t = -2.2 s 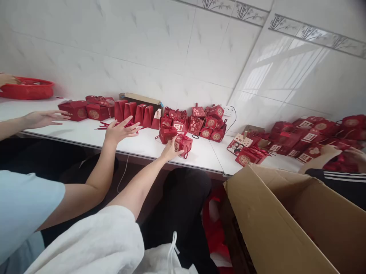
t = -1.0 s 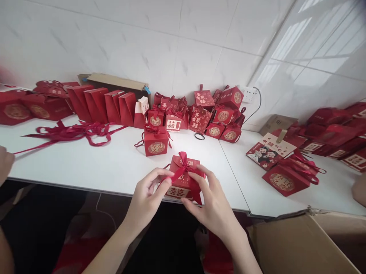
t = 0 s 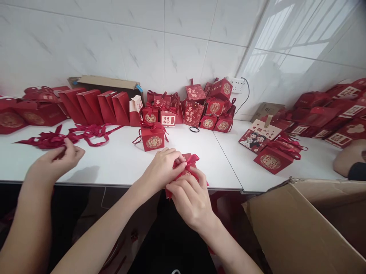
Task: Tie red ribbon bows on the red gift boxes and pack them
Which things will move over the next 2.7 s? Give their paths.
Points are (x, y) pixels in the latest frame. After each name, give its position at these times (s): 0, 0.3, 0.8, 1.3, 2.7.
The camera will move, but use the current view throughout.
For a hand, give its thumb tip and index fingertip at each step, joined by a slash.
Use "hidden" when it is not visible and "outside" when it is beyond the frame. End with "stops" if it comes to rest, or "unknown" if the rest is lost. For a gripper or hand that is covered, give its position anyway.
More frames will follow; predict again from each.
red gift box with white double-happiness label and bow: (184, 175) (183, 178) (181, 178) (182, 178) (298, 201)
left hand: (184, 162)/(182, 165) (184, 163)/(182, 166) (177, 156)/(177, 151) (170, 163)/(163, 176) (208, 195)/(205, 207)
right hand: (177, 184)/(169, 185) (167, 212)/(164, 214) (192, 157)/(200, 170) (196, 159)/(202, 174) (319, 228)/(335, 192)

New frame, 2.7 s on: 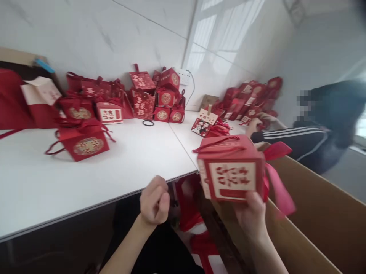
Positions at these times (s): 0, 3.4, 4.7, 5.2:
red gift box with gold emblem, bow and cord handles: (85, 140) (85, 140) (121, 131) (127, 130)
left hand: (166, 193)/(166, 206) (93, 131)/(89, 124) (112, 127)/(106, 119) (120, 128)/(111, 115)
right hand: (244, 188)/(249, 158) (227, 149)/(224, 151) (126, 135)/(126, 118) (131, 133)/(133, 116)

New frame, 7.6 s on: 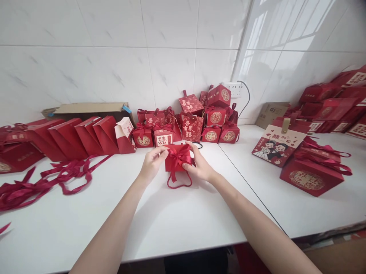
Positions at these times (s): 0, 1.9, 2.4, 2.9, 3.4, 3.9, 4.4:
right hand: (182, 164)/(184, 142) (179, 165)/(186, 153) (185, 152)/(191, 159) (184, 152)/(190, 160) (184, 153)/(191, 159) (186, 153)/(192, 159) (188, 154)/(194, 156)

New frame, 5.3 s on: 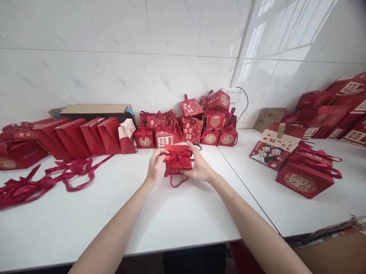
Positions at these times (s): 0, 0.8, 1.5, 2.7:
red gift box with gold emblem, bow and cord handles: (178, 160) (184, 153) (179, 154) (177, 153)
right hand: (182, 171)/(187, 140) (187, 165)/(192, 139) (183, 166)/(186, 142) (180, 165)/(188, 142)

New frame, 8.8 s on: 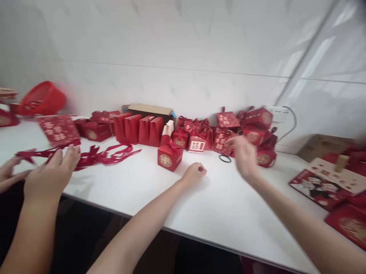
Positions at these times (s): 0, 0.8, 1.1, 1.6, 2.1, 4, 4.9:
red hexagonal gift box with gold emblem and ribbon: (170, 156) (170, 156) (167, 156) (173, 155) (175, 153) (201, 182) (207, 174)
left hand: (205, 171)/(205, 173) (201, 160)/(201, 163) (181, 147)/(182, 145) (120, 180)/(126, 176) (158, 150)/(158, 148) (170, 145)/(166, 147) (185, 147)/(185, 146)
right hand: (227, 144)/(221, 149) (217, 165)/(214, 171) (217, 166)/(214, 172) (216, 167)/(214, 174) (216, 166)/(214, 173) (254, 161)/(251, 164) (229, 160)/(230, 164)

